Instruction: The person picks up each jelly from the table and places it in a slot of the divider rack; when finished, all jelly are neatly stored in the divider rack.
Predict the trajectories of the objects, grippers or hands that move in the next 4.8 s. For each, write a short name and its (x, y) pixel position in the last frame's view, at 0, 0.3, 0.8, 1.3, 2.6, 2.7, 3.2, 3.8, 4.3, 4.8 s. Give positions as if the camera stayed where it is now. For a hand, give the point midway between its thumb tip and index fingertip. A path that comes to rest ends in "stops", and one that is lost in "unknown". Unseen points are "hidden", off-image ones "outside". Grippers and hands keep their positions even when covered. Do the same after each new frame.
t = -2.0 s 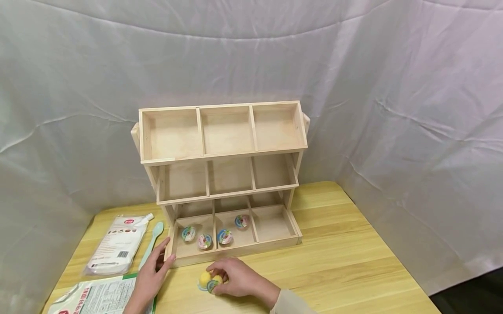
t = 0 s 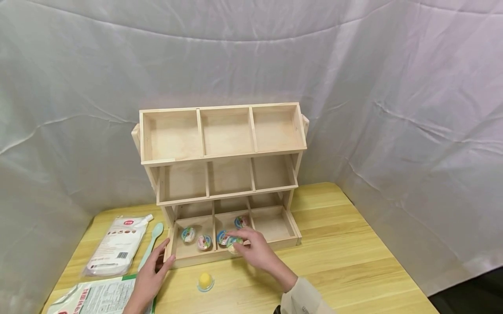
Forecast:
yellow jelly cup: (234, 243) (238, 239) (244, 233) (250, 225) (264, 213) (264, 214) (262, 217) stops
right hand: (230, 241) (233, 237) (237, 234) (244, 226) (259, 213) (259, 214) (258, 218) stops

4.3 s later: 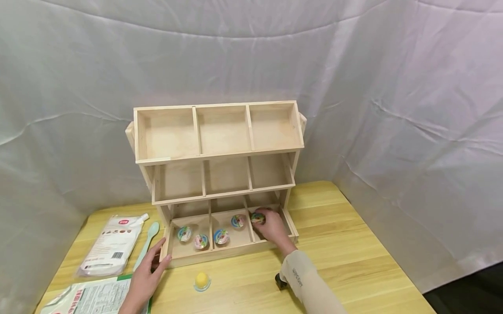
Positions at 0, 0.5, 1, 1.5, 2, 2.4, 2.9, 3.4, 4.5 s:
yellow jelly cup: (202, 281) (202, 281) (202, 281) (202, 281) (202, 281) (202, 281) (201, 282) (202, 282) (207, 256)
right hand: (255, 218) (255, 219) (254, 218) (248, 216) (212, 255) (201, 276) (199, 283) (200, 283) (207, 257)

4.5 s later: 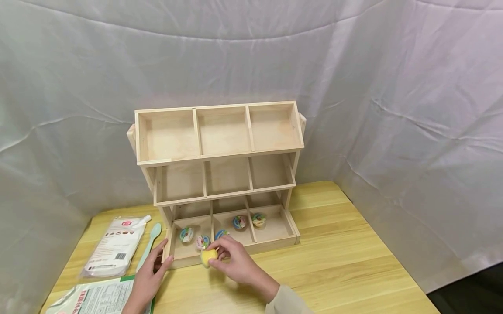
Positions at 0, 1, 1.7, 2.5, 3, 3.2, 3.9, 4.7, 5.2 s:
yellow jelly cup: (208, 256) (215, 252) (219, 250) (218, 248) (221, 248) (225, 246) (240, 236) (258, 225) (268, 219)
right hand: (209, 257) (211, 253) (216, 249) (219, 247) (220, 250) (224, 248) (238, 236) (255, 225) (265, 220)

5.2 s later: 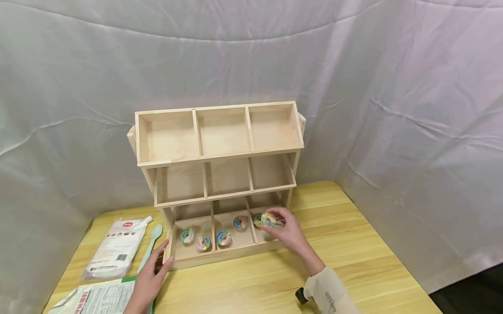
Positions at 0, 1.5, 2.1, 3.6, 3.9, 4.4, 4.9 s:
yellow jelly cup: (269, 220) (280, 225) (280, 228) stops
right hand: (266, 220) (278, 225) (278, 226) (278, 224) (283, 224) (288, 225) (290, 222)

